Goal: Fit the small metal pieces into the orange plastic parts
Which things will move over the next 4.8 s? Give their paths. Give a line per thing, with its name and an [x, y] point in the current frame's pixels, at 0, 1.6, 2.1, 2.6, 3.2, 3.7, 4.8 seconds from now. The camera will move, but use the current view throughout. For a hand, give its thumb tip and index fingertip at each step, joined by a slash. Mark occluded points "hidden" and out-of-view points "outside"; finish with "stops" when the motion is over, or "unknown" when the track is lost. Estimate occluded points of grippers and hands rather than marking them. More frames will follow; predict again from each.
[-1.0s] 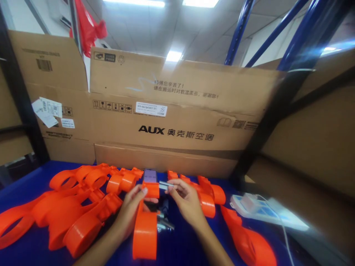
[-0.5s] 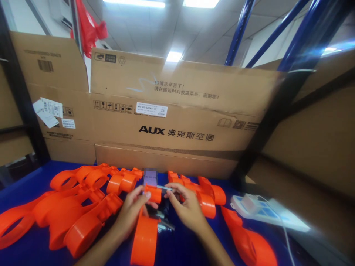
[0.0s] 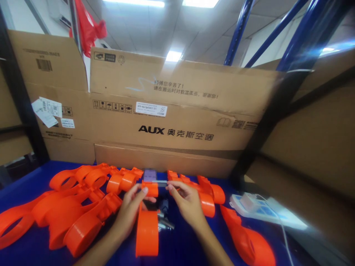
orange tape dispenser body: [148, 223] [136, 217] [141, 219] [150, 228] [151, 232] [146, 222] [145, 229]
small metal blade: [160, 182] [143, 176] [146, 179] [150, 183] [154, 185] [146, 179] [150, 183]
black roller: hidden [160, 217] [161, 200] [162, 188] [155, 190] [146, 184] [150, 188]
left hand: [147, 187]/[148, 190] [139, 183]/[143, 193] [144, 187]/[145, 193] [153, 193]/[154, 188] [155, 197]/[156, 190] [148, 192]/[148, 188] [152, 193]/[153, 190]
right hand: [168, 185]/[167, 184] [160, 220]/[159, 216] [169, 204]/[169, 204] [169, 193]/[167, 186] [163, 195]/[161, 187] [168, 193]/[163, 184] [169, 187]/[168, 183]

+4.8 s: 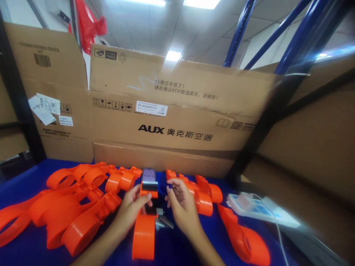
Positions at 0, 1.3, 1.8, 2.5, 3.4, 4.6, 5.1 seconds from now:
orange tape dispenser body: [144, 228] [146, 234] [142, 232] [145, 242] [138, 227] [145, 233] [159, 210]
blue plastic side cover: hidden hidden hidden hidden hidden [165, 198] [175, 192]
left hand: [152, 192]/[152, 189] [153, 195]/[154, 193] [153, 196]/[156, 184] [160, 207]/[161, 191] [139, 181]/[152, 184] [144, 187]/[162, 196] [143, 188]/[144, 179]
right hand: [169, 186]/[167, 182] [161, 200]/[164, 205] [171, 193]/[168, 189] [160, 194]/[162, 194] [178, 193]/[179, 193] [168, 190]/[161, 178] [170, 195]/[169, 178]

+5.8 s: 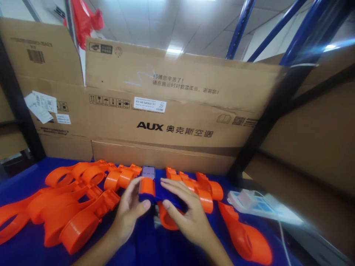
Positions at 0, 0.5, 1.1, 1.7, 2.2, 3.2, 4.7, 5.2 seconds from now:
orange tape dispenser body: [160, 202] [153, 195] [156, 187] [162, 189] [161, 192] [160, 171] [168, 177] [168, 179]
blue plastic side cover: [166, 194] [166, 200] [161, 202] [176, 195] [177, 176] [168, 165] hidden hidden
orange tape dispenser body: [172, 175] [172, 175] [172, 175] hidden hidden [175, 182] [191, 181] [192, 180]
left hand: [148, 199]/[143, 177] [146, 205]/[143, 176] [148, 198]/[140, 182] [149, 207]/[145, 176] [161, 215]/[160, 192] [164, 170]/[158, 172] [167, 176]/[167, 178] [167, 176]/[166, 179]
right hand: [165, 199]/[162, 181] [161, 213]/[168, 181] [158, 211]/[163, 185] [172, 207]/[179, 177] [178, 191]/[167, 177] [175, 191]/[173, 174] [193, 179]/[199, 174] [194, 178]/[200, 174]

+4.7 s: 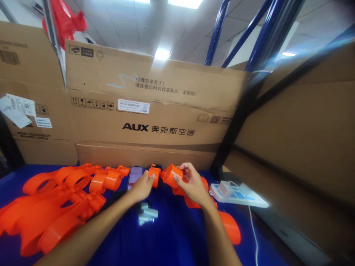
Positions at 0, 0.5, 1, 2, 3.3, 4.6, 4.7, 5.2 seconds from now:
orange tape dispenser body: [154, 175] [154, 177] [154, 177] [159, 178] [156, 177] hidden hidden [141, 169]
orange tape dispenser body: [172, 176] [173, 175] [173, 175] [178, 168] [178, 170] [141, 181] [139, 181] [129, 196]
left hand: [153, 174]/[153, 176] [153, 174]/[153, 177] [154, 173]/[152, 176] [156, 177]/[154, 182] [152, 176]/[153, 174] [140, 166]/[148, 168] [137, 168]/[140, 167] [127, 178]/[129, 176]
right hand: [175, 175]/[180, 169] [176, 173]/[181, 169] [176, 173]/[181, 169] [185, 165]/[191, 164] [185, 166]/[190, 163] [146, 201]/[148, 180] [148, 197]/[148, 177] [159, 223]/[153, 212]

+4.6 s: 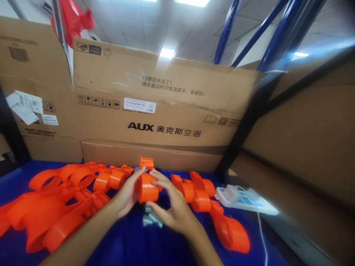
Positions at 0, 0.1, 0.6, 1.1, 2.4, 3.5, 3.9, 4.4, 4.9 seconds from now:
orange tape dispenser body: [147, 183] [145, 182] [134, 197] [135, 200] [139, 217] [140, 219] [141, 218] [136, 219] [131, 218]
small metal blade: hidden hidden [156, 218] [154, 208] [162, 181] [163, 182] [156, 177] [149, 176] [143, 173]
left hand: [146, 167]/[153, 168] [143, 169]/[145, 167] [132, 179]/[133, 176] [133, 180]/[133, 181] [141, 185]/[143, 194] [143, 187]/[144, 193] [142, 186]/[141, 193] [139, 183]/[142, 192] [138, 181]/[141, 187]
right hand: [151, 203]/[154, 181] [153, 199]/[154, 178] [163, 226]/[158, 214] [160, 206]/[158, 209] [163, 180]/[161, 183] [163, 184]/[162, 187] [163, 181]/[162, 176] [161, 184]/[157, 178] [161, 185]/[156, 183]

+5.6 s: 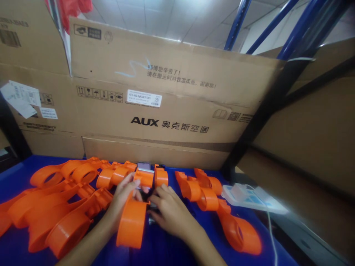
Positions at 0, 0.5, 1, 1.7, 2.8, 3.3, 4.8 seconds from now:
orange tape dispenser body: [133, 214] [146, 222] [153, 227] [146, 228] [145, 225] [144, 221] [146, 224]
small metal blade: [145, 171] [150, 175] [157, 181] [149, 180] [149, 178] stops
black roller: hidden [167, 180] [159, 188] [149, 185] [149, 183] stops
left hand: [141, 179]/[142, 181] [150, 187]/[149, 179] [157, 196]/[156, 183] [150, 190]/[148, 184] [149, 188]/[147, 181] [147, 184]/[147, 181] [150, 186]/[149, 184]
right hand: [151, 210]/[149, 203] [172, 186]/[171, 182] [168, 193]/[165, 187] [172, 193]/[171, 186] [176, 187]/[168, 182] [170, 185]/[169, 185] [162, 191]/[161, 191]

